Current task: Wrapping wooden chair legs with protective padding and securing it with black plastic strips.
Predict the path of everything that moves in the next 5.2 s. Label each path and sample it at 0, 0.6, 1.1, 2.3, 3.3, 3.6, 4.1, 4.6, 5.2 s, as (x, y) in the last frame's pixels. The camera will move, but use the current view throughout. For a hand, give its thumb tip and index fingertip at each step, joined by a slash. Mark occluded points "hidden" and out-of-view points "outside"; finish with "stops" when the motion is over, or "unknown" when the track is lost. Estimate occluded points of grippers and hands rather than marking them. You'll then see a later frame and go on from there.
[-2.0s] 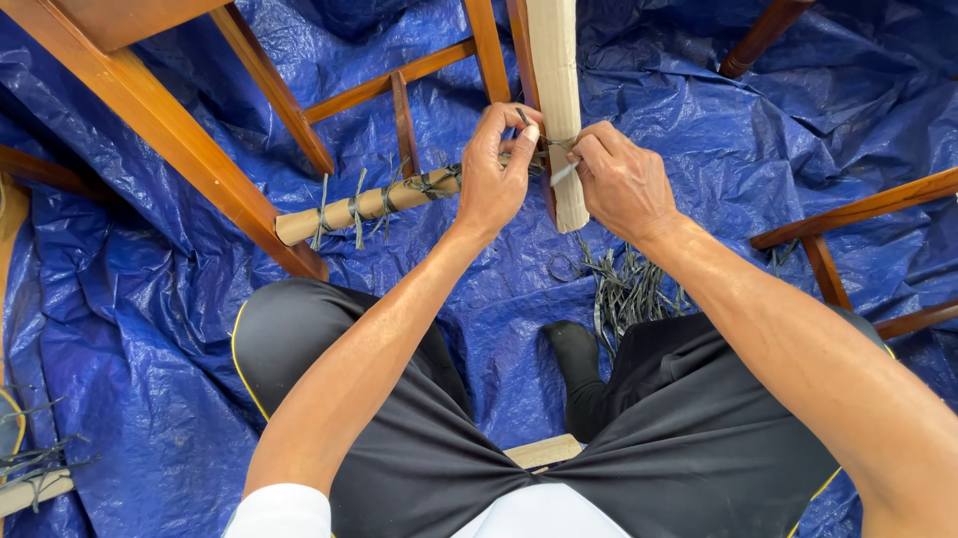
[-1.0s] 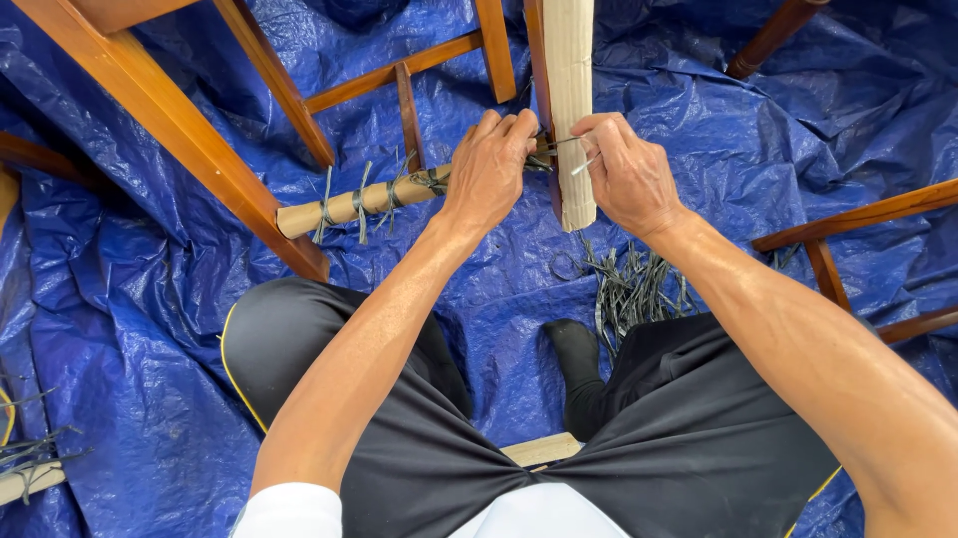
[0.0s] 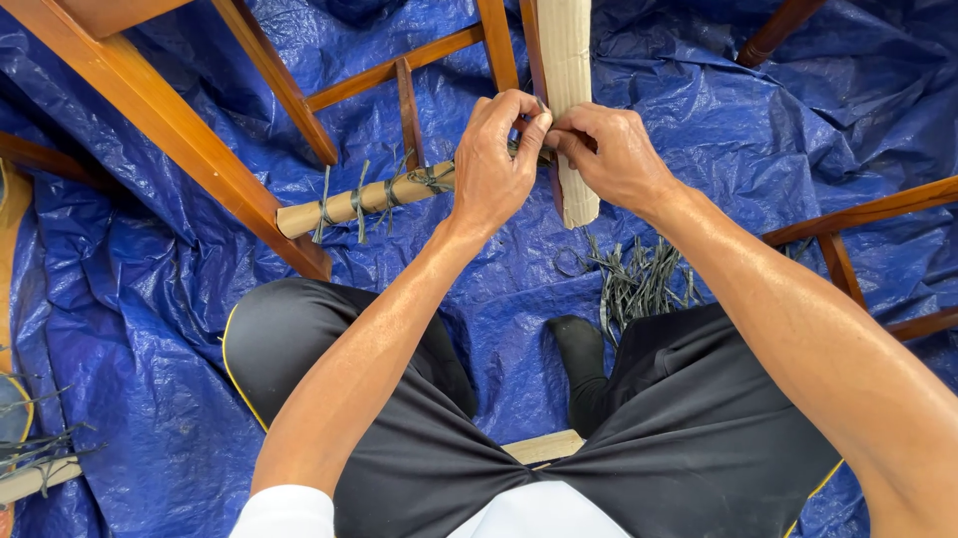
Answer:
left hand: (546, 113)/(537, 117) (551, 146)/(554, 130) (555, 142)/(549, 133) (545, 134)/(544, 128) (528, 130)/(525, 115) (522, 128)/(517, 91) (342, 94)/(335, 60) (395, 101)/(391, 66) (461, 84)/(461, 60)
right hand: (553, 135)/(556, 135) (552, 149)/(553, 141) (571, 130)/(568, 119) (559, 140)/(565, 127) (600, 137)/(615, 112) (683, 151)/(696, 135) (665, 263)/(672, 271) (667, 277)/(677, 284) (725, 115)/(714, 128)

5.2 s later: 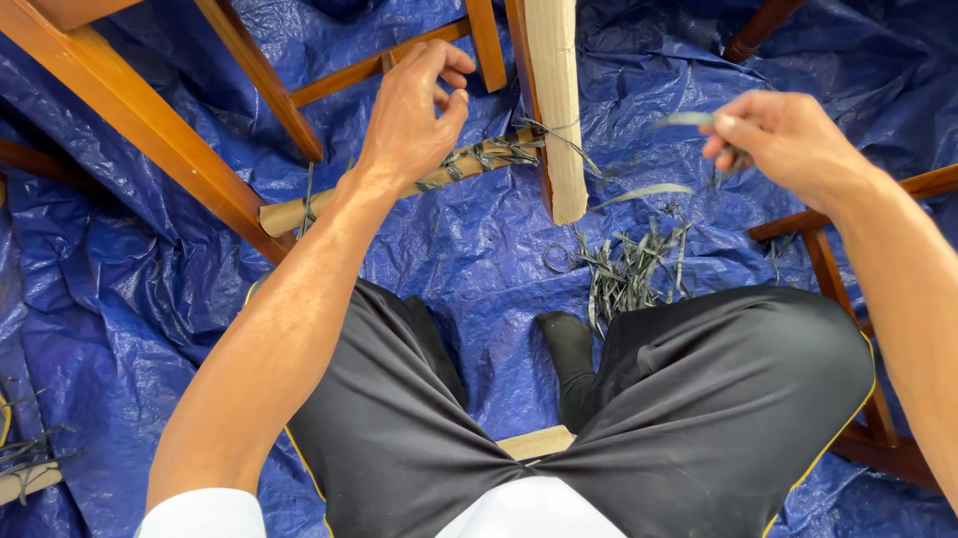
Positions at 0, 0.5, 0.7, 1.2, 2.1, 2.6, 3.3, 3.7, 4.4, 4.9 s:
black plastic strip: (704, 121) (620, 75) (603, 90) (599, 95) (562, 88) (555, 113) (550, 105) (562, 93) (549, 92) (533, 98)
black plastic strip: (647, 191) (515, 227) stops
left hand: (463, 92)/(464, 69) (519, 58)/(531, 44) (528, 59)/(544, 61) (539, 85)/(529, 110) (559, 119)/(549, 83) (569, 118)/(566, 71) (558, 114)/(560, 69) (554, 96)/(554, 82) (520, 90)/(512, 66) (545, 148)/(545, 127)
right hand: (720, 125)/(709, 137) (640, 76)/(631, 73) (614, 88)/(602, 85) (604, 91)/(597, 90) (586, 88)/(573, 96) (570, 88)/(566, 75) (557, 102)/(556, 83) (581, 68)/(576, 64) (568, 105)/(571, 102) (554, 104)/(550, 95)

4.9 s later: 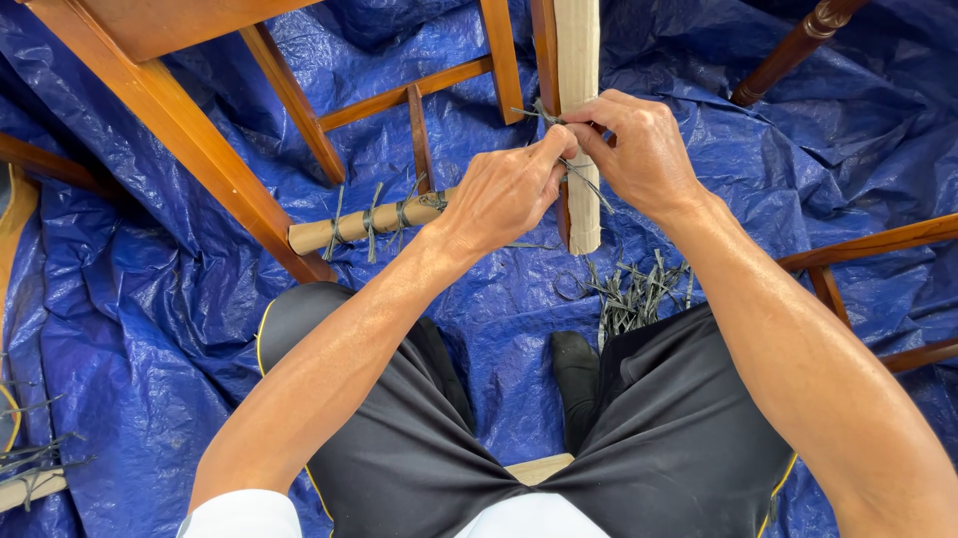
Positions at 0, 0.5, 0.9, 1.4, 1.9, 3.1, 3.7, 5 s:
black plastic strip: (552, 120) (577, 150) (569, 134) (564, 133) (556, 138) (564, 141) (564, 128) (561, 121)
left hand: (562, 169)/(564, 149) (581, 159)/(579, 141) (554, 118)/(564, 116) (555, 122)/(542, 146) (551, 128)/(553, 146) (571, 142)/(570, 129) (545, 133)/(539, 108) (566, 140)/(560, 103)
right hand: (572, 126)/(568, 117) (566, 152)/(559, 133) (565, 141)/(565, 136) (572, 144)/(573, 131) (577, 153)/(581, 143) (576, 140)/(581, 134) (575, 136)/(574, 123) (569, 127)/(560, 116)

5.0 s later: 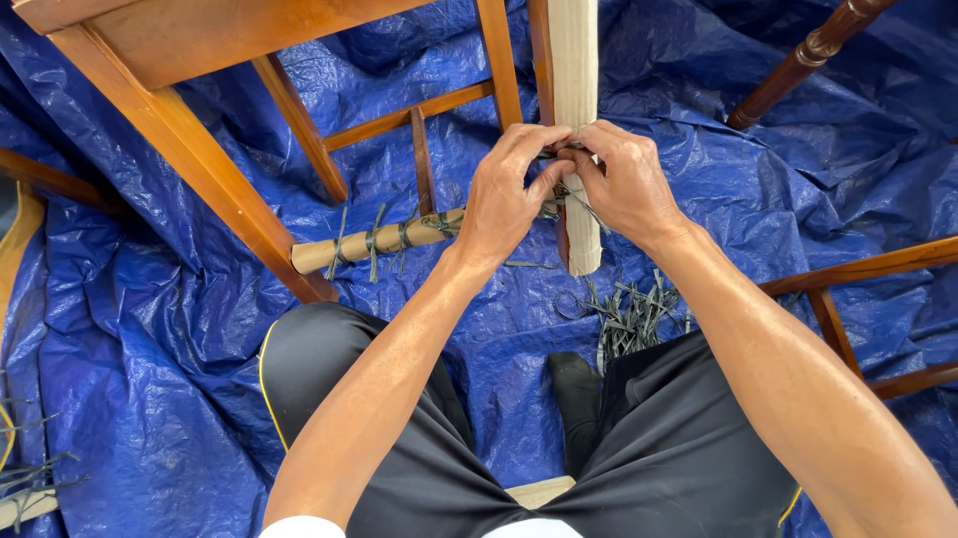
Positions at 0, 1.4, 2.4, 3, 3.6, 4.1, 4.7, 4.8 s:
black plastic strip: (566, 148) (561, 146) (558, 150) (565, 149) (634, 143) stops
black plastic strip: (528, 265) (528, 265) (528, 265) (528, 265) (528, 265) (559, 274) (677, 202) (676, 161)
left hand: (570, 166)/(565, 131) (557, 147)/(555, 135) (566, 162)/(556, 156) (557, 164)/(548, 165) (581, 310)/(581, 284) (594, 321)/(588, 290) (651, 210)/(659, 204) (632, 165)/(640, 158)
right hand: (573, 153)/(565, 142) (570, 149)/(572, 140) (577, 156)/(576, 154) (574, 125)/(597, 135) (742, 114)/(754, 120) (747, 132)/(764, 139) (669, 172)/(651, 216) (678, 145)/(666, 179)

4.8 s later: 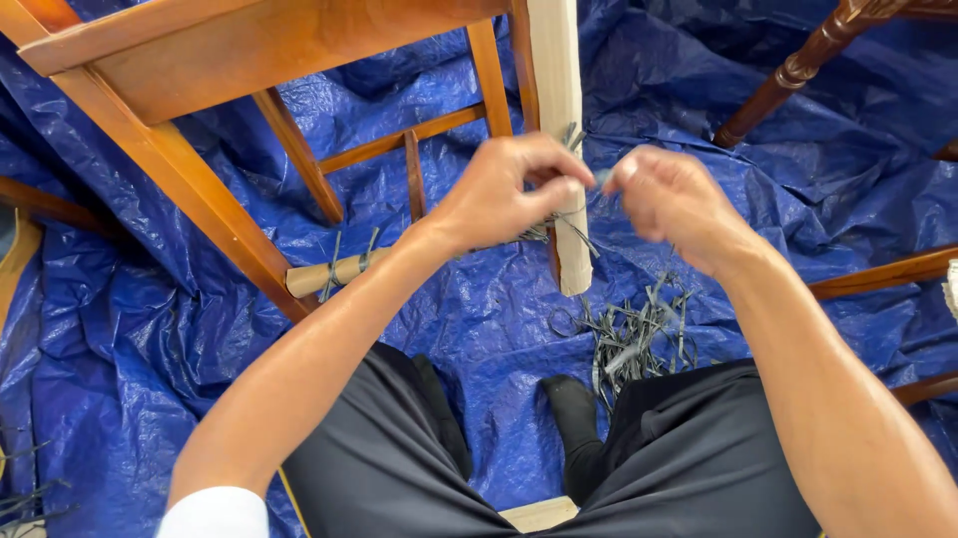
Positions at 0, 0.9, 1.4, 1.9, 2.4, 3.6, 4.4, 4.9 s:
black plastic strip: (602, 185) (583, 122) (589, 116) (549, 140) (533, 137) (541, 133) (555, 127) (534, 130)
left hand: (572, 189)/(580, 182) (525, 114)/(543, 113) (475, 124)/(492, 135) (518, 163)/(515, 153) (550, 167)/(545, 151) (499, 129)/(511, 139) (476, 117)/(487, 123) (486, 120)/(491, 134)
right hand: (620, 170)/(613, 201) (576, 116)/(575, 117) (623, 136)/(608, 111) (571, 124)/(577, 123) (552, 149)/(544, 132) (565, 133)/(576, 133) (571, 133)/(575, 127) (542, 115)/(550, 122)

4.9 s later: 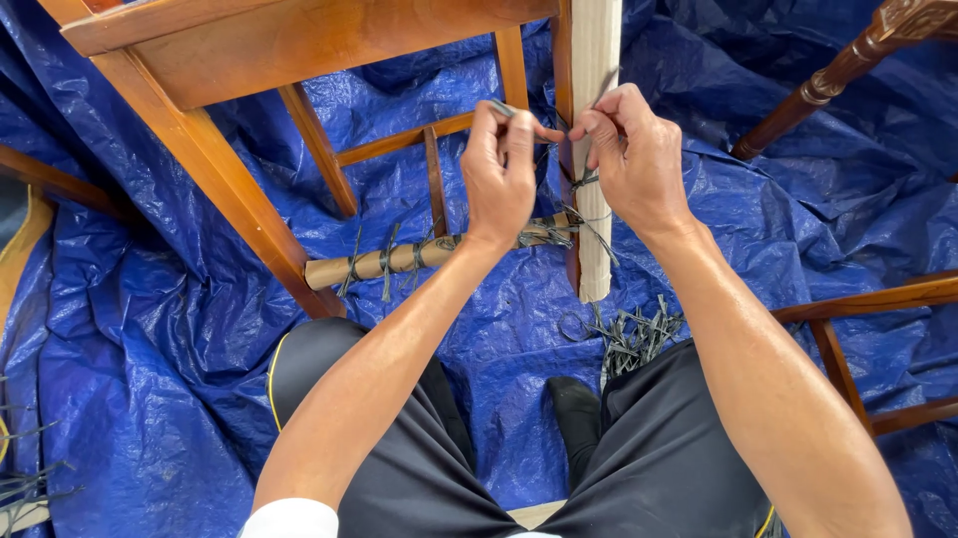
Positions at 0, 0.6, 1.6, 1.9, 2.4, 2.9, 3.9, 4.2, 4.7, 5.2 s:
black plastic strip: (576, 129) (582, 122) (584, 125) (590, 120) (591, 120) (592, 120) (590, 118) (602, 120) (607, 108) (607, 108)
left hand: (524, 116)/(527, 129) (565, 109)/(575, 101) (578, 110)/(580, 112) (576, 119)/(578, 117) (578, 125)/(574, 115) (570, 120)/(583, 105) (542, 120)/(537, 116) (540, 122)/(536, 91) (512, 134)/(528, 103) (520, 137)/(530, 110)
right hand: (583, 113)/(590, 121) (582, 133)/(581, 128) (586, 126)/(593, 122) (592, 123)/(600, 118) (589, 120)/(603, 116) (586, 122)/(604, 115) (625, 112)/(639, 126) (664, 108)/(679, 105) (695, 343)/(696, 347) (690, 339)/(693, 345)

